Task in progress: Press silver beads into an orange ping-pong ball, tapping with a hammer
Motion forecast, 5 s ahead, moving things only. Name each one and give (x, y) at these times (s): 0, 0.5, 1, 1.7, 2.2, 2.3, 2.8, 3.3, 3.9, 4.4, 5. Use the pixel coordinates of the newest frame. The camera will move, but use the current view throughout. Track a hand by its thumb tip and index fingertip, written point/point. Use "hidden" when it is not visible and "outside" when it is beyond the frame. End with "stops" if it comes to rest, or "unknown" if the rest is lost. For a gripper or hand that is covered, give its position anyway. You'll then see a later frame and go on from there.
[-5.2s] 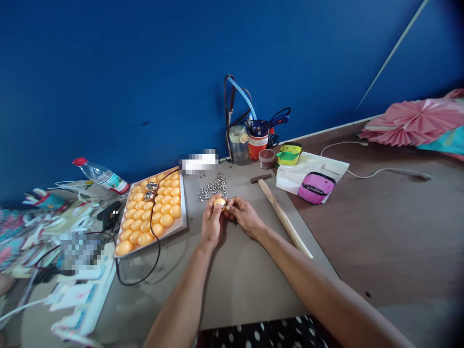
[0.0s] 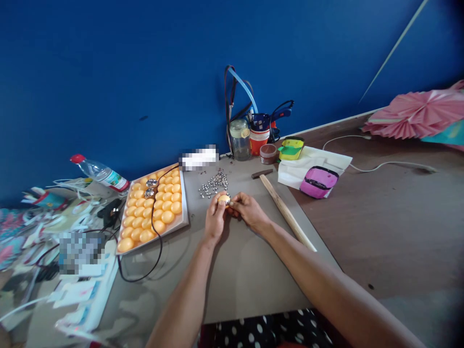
orange ping-pong ball with silver studs: (224, 200) (213, 194) (207, 197) (199, 205) (196, 203) stops
wooden-handled hammer: (285, 210) (285, 210) (285, 210) (285, 210) (279, 210) (270, 211) (234, 210) (227, 216) (228, 218) (231, 216) (226, 219)
left hand: (224, 200)/(225, 194) (213, 199)/(212, 188) (207, 199)/(205, 189) (211, 204)/(202, 202) (205, 202)/(198, 197) stops
right hand: (228, 202)/(233, 204) (246, 190)/(245, 188) (240, 198)/(236, 193) (250, 196)/(246, 190) (269, 205)/(268, 204) (260, 202)/(260, 200) (225, 196)/(228, 198) (221, 215)/(230, 218) (224, 214)/(233, 218) (223, 210)/(230, 215) (225, 217)/(235, 221)

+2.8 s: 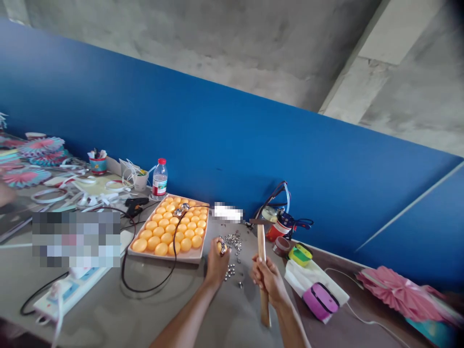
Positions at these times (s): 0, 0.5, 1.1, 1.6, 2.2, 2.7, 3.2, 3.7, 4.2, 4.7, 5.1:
wooden-handled hammer: (263, 273) (254, 275) (253, 277) (258, 277) (251, 277) (254, 276) (255, 274) (255, 275) (258, 274) (275, 278) (271, 276)
right hand: (257, 257)/(253, 260) (246, 271)/(245, 280) (246, 272)/(248, 282) (249, 268)/(247, 278) (243, 275)/(248, 287) (244, 272)/(247, 283) (246, 270)/(250, 281) (245, 272)/(249, 282) (248, 267)/(250, 278) (271, 272)/(271, 265) (265, 263)/(264, 255)

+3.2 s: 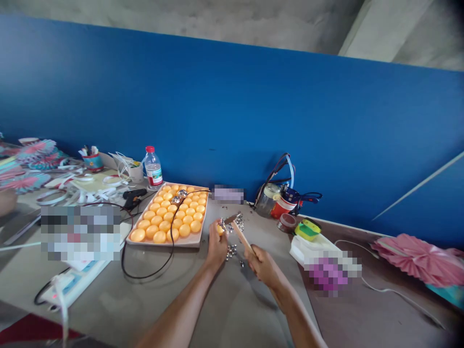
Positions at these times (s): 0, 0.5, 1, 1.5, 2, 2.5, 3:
wooden-handled hammer: (252, 256) (252, 258) (255, 256) (277, 256) (272, 255) (269, 246) (269, 246)
right hand: (245, 252)/(249, 261) (243, 253)/(248, 262) (247, 248)/(250, 258) (274, 249)/(275, 243) (267, 242)/(267, 233) (246, 210)/(241, 200) (245, 208)/(241, 200)

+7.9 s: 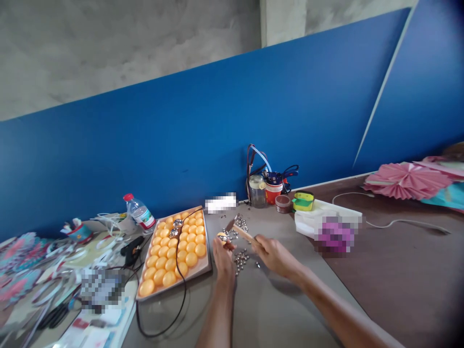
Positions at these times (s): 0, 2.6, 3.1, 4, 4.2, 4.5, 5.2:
wooden-handled hammer: (260, 246) (260, 252) (277, 237) (291, 245) stops
silver bead: (257, 264) (257, 264) (257, 264) (257, 264) (257, 264) (254, 262) (255, 243)
right hand: (256, 247)/(258, 252) (250, 249)/(250, 253) (267, 234)/(266, 233) (265, 248)/(258, 245) (261, 263)/(254, 262) (258, 258)/(256, 263) (255, 245)/(255, 247)

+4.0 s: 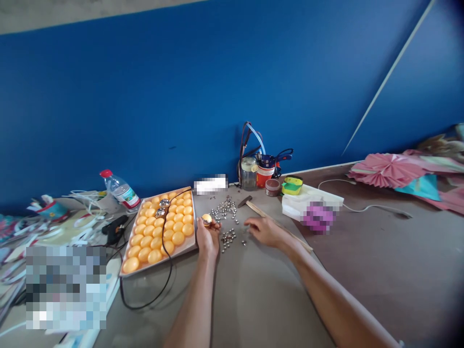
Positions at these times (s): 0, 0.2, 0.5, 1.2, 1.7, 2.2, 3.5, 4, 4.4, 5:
orange ping-pong ball with silver studs: (207, 219) (208, 219) (212, 219) (212, 219) (210, 221) (207, 221) (216, 219) stops
silver bead: (244, 243) (244, 243) (240, 241) (242, 224) (242, 224) (240, 217) (222, 216) stops
left hand: (200, 216)/(208, 221) (203, 216)/(209, 218) (212, 220)/(207, 213) (211, 220)/(208, 212) (208, 219)/(212, 213) (205, 217)/(212, 216) (211, 213)/(216, 213) stops
right hand: (251, 228)/(245, 225) (246, 242)/(240, 241) (244, 238)/(242, 242) (242, 226)/(242, 228) (242, 225)/(244, 226) (241, 219)/(240, 218) (222, 216)/(224, 217) (220, 217)/(224, 221) (220, 218)/(223, 222) (221, 218)/(224, 218)

